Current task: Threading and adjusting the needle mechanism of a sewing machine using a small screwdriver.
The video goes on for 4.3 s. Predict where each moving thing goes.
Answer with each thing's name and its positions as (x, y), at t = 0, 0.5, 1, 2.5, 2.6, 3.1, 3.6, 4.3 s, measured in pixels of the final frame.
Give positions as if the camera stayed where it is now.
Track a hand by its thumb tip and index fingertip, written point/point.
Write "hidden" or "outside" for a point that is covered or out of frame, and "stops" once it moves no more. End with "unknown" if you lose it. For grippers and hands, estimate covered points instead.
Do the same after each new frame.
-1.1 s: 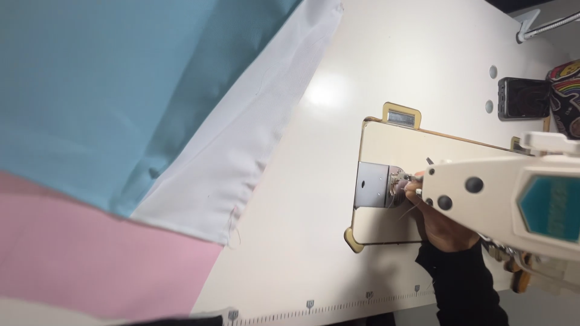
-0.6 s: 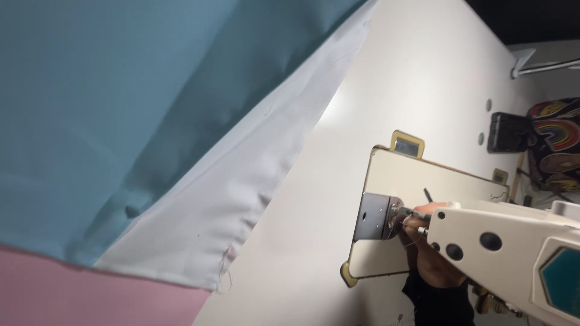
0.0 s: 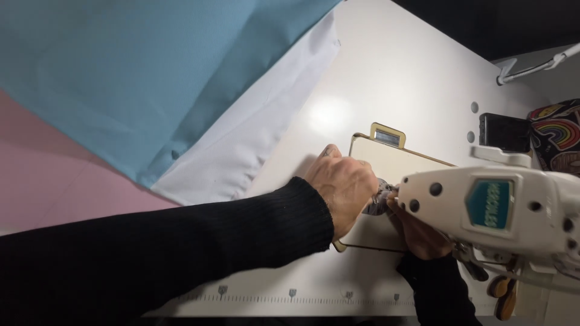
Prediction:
long screwdriver with black handle: (465, 256) (465, 256) (490, 248) (468, 219) (474, 221) (472, 221) (483, 222) (471, 206)
left hand: (351, 186)/(345, 199) (397, 198)/(388, 198) (406, 205)/(396, 200) (441, 200)/(452, 189) (443, 201)/(454, 190) (433, 196)/(440, 186) (430, 195)/(432, 191) (422, 187)/(412, 189)
right hand: (421, 193)/(408, 180) (417, 207)/(405, 185) (510, 274)/(521, 257) (495, 242)/(517, 235) (498, 244)/(522, 236) (500, 247)/(513, 233) (510, 246)/(523, 242) (496, 236)/(503, 233)

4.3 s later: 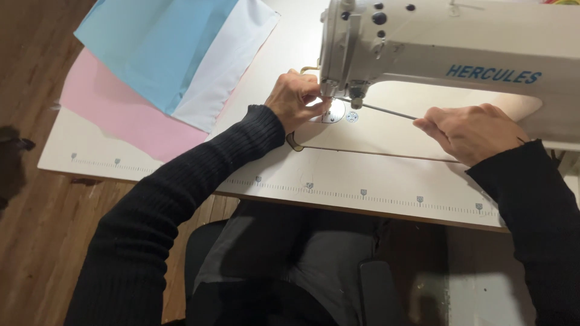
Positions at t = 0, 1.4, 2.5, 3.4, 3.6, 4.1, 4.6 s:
left hand: (329, 101)/(320, 105) (334, 100)/(336, 99) (337, 102)/(341, 98) (338, 101)/(341, 96) (338, 102)/(340, 97) stops
right hand: (422, 127)/(443, 128) (417, 125)/(418, 116) (419, 121)/(422, 119) (419, 118)/(424, 117) (417, 120)/(429, 124) (414, 126)/(439, 139) (414, 125)/(417, 121)

